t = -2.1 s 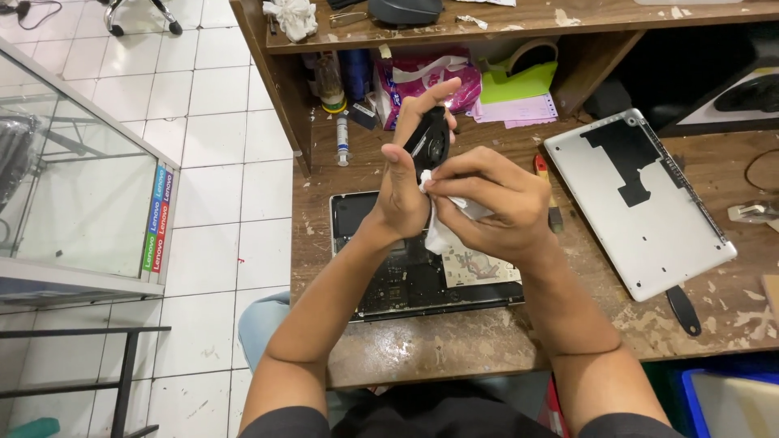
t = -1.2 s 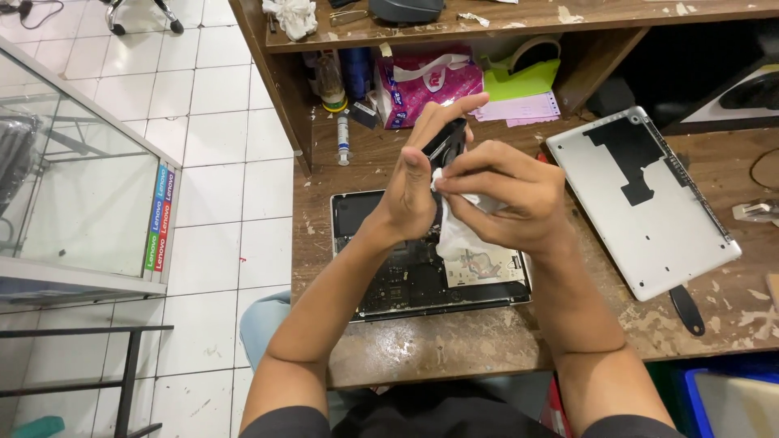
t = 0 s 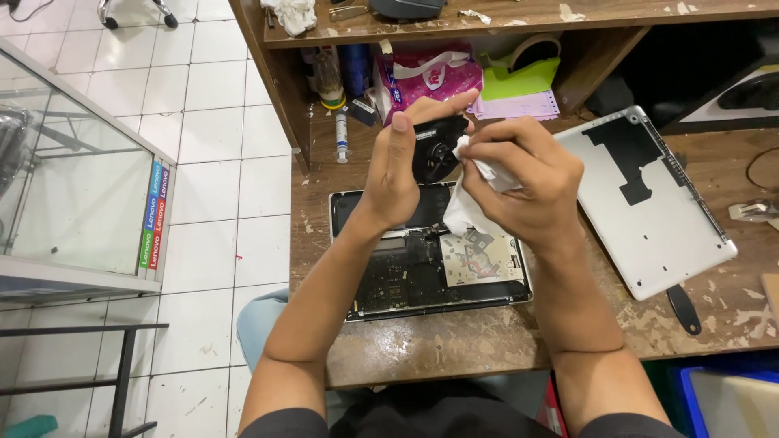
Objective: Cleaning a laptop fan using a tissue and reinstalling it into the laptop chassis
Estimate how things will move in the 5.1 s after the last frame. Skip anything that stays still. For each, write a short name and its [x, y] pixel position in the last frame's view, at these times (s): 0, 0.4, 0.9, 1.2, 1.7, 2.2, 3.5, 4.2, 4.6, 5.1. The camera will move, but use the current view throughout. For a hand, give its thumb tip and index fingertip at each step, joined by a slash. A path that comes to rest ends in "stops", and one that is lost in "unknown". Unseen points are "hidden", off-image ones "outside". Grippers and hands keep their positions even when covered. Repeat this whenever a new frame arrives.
black laptop cooling fan: [438, 148] [443, 147] [432, 145] [431, 142] [456, 166] [451, 143] [434, 180] [433, 170] [441, 184] [444, 185]
white tissue: [475, 197] [482, 204] [482, 218] [487, 206] [490, 184] [451, 220] [530, 198] [497, 216] [490, 215] [492, 209]
left hand: [393, 117]/[473, 94] [400, 120]/[475, 98] [371, 112]/[469, 86] [372, 108]/[466, 85] [425, 129]/[502, 122] [402, 140]/[483, 84] [365, 140]/[462, 116] [420, 113]/[430, 159] [452, 127]/[448, 177] [448, 129]/[441, 159]
right hand: [460, 146]/[462, 153] [466, 152]/[468, 159] [458, 180]/[458, 187] [472, 163]/[470, 163] [492, 123]/[494, 124] [438, 176]/[440, 180] [524, 147]/[550, 145] [461, 174]/[469, 172] [455, 169]/[469, 170] [459, 158]/[467, 158]

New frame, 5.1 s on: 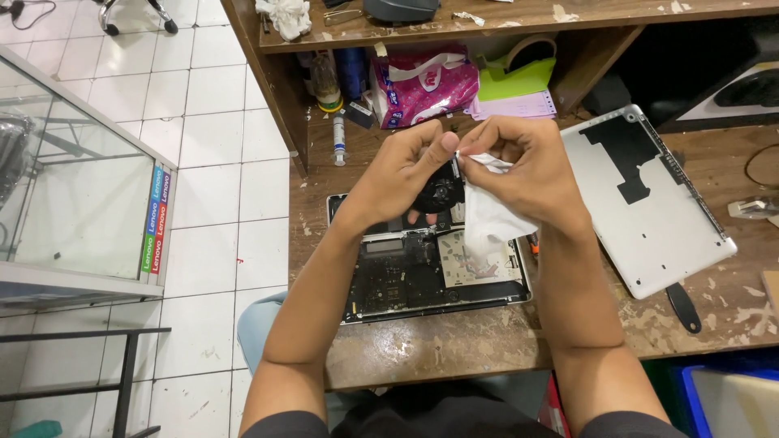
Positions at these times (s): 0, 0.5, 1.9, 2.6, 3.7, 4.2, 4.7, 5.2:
black laptop cooling fan: [441, 186] [426, 164] [422, 241] [422, 234] [423, 235] [425, 232] [420, 227] [419, 228]
white tissue: [489, 209] [504, 196] [461, 251] [461, 245] [464, 242] [464, 242] [464, 250] [465, 256]
left hand: [444, 130]/[437, 160] [429, 137]/[439, 127] [436, 262]/[426, 217] [441, 258]/[428, 214] [444, 257]/[434, 205] [442, 257]/[439, 204] [439, 251]/[433, 199] [440, 250]/[434, 200]
right hand: [455, 158]/[463, 159] [476, 152]/[485, 142] [436, 223]/[445, 215] [441, 225]/[436, 222] [440, 218]/[440, 214] [445, 216]/[448, 209] [439, 226]/[442, 225] [441, 233]/[446, 235]

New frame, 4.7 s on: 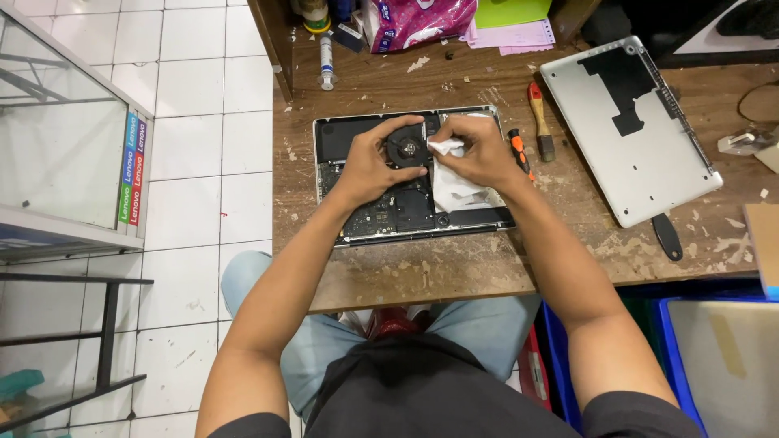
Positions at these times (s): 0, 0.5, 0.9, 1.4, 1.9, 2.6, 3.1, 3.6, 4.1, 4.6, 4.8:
black laptop cooling fan: [408, 147] [407, 148] [402, 136] [410, 137] [394, 138] [410, 146] [402, 138] [407, 138] [400, 127] [408, 135] [407, 136]
white tissue: [453, 173] [454, 178] [476, 157] [473, 154] [467, 139] [461, 138] [457, 152] [446, 142] [433, 142] [441, 150] [438, 150]
left hand: [428, 173]/[422, 116] [429, 173]/[423, 117] [424, 164]/[412, 101] [425, 167]/[417, 100] [407, 141]/[398, 97] [392, 151]/[412, 148] [403, 139]/[412, 139] [417, 142]/[401, 91] [402, 125]/[400, 109] [410, 132]/[407, 113] [411, 130]/[407, 111]
right hand: [428, 148]/[432, 146] [430, 155]/[435, 155] [465, 144]/[465, 139] [468, 145]/[468, 142] [458, 125]/[460, 124] [457, 139]/[459, 124] [439, 140]/[457, 132] [423, 133]/[429, 122] [421, 135]/[430, 119] [429, 141]/[443, 135] [427, 134]/[445, 132]

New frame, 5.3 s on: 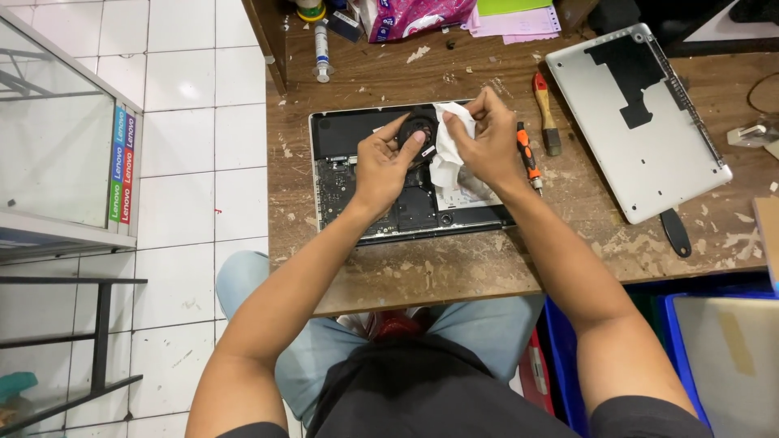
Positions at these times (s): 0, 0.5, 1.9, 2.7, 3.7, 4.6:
white tissue: [449, 144] [511, 108] [468, 122] [466, 135] [448, 138] [450, 138]
left hand: [421, 132]/[417, 112] [408, 123]/[399, 98] [422, 133]/[416, 109] [417, 132]/[410, 107] [428, 137]/[421, 106] [428, 147]/[426, 109]
right hand: [449, 111]/[465, 115] [509, 67]/[526, 72] [463, 91]/[484, 94] [453, 131]/[449, 110] [430, 120]/[423, 108] [433, 125]/[424, 119]

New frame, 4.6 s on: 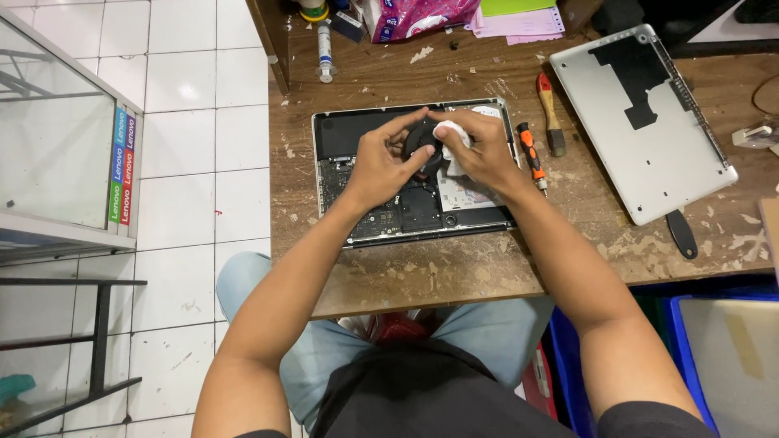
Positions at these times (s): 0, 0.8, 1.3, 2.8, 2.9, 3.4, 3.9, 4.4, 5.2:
black laptop cooling fan: [422, 146] [425, 137] [411, 136] [422, 149] [418, 144] [404, 143] [418, 146] [380, 123] [386, 126]
white tissue: [453, 139] [507, 104] [465, 130] [471, 124] [487, 118] [486, 122] [461, 131] [458, 145] [427, 201]
left hand: [432, 148]/[429, 110] [428, 141]/[409, 122] [421, 139]/[413, 129] [434, 150]/[422, 141] [432, 150]/[416, 138] [423, 140]/[406, 137] [423, 147]/[415, 146] [396, 118]/[393, 107] [401, 122]/[396, 108]
right hand: [436, 126]/[427, 120] [513, 77]/[511, 84] [460, 121]/[457, 113] [465, 107]/[475, 116] [492, 89]/[494, 101] [493, 102]/[491, 105] [445, 119]/[459, 121] [442, 148]/[440, 140] [421, 206]/[415, 206]

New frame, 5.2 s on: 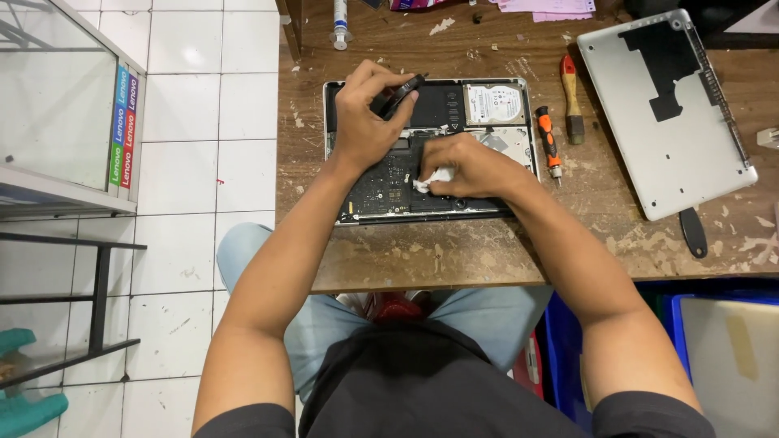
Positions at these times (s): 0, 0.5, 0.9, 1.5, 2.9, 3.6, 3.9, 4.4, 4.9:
black laptop cooling fan: [399, 96] [398, 98] [399, 99] [400, 101] [402, 100] [398, 95] [394, 90] [393, 86] [388, 83]
left hand: [416, 93]/[412, 77] [418, 95]/[415, 80] [419, 96]/[415, 81] [420, 97]/[417, 84] [421, 98]/[417, 82] [414, 94]/[410, 80] [409, 85]/[404, 75] [407, 85]/[401, 76] [401, 82]/[395, 68]
right hand: [429, 184]/[423, 184] [437, 193]/[429, 196] [445, 199]/[447, 197] [431, 179]/[428, 178] [439, 187]/[434, 193] [435, 155]/[431, 129] [429, 171]/[431, 132] [427, 172]/[434, 130] [432, 175]/[438, 134]

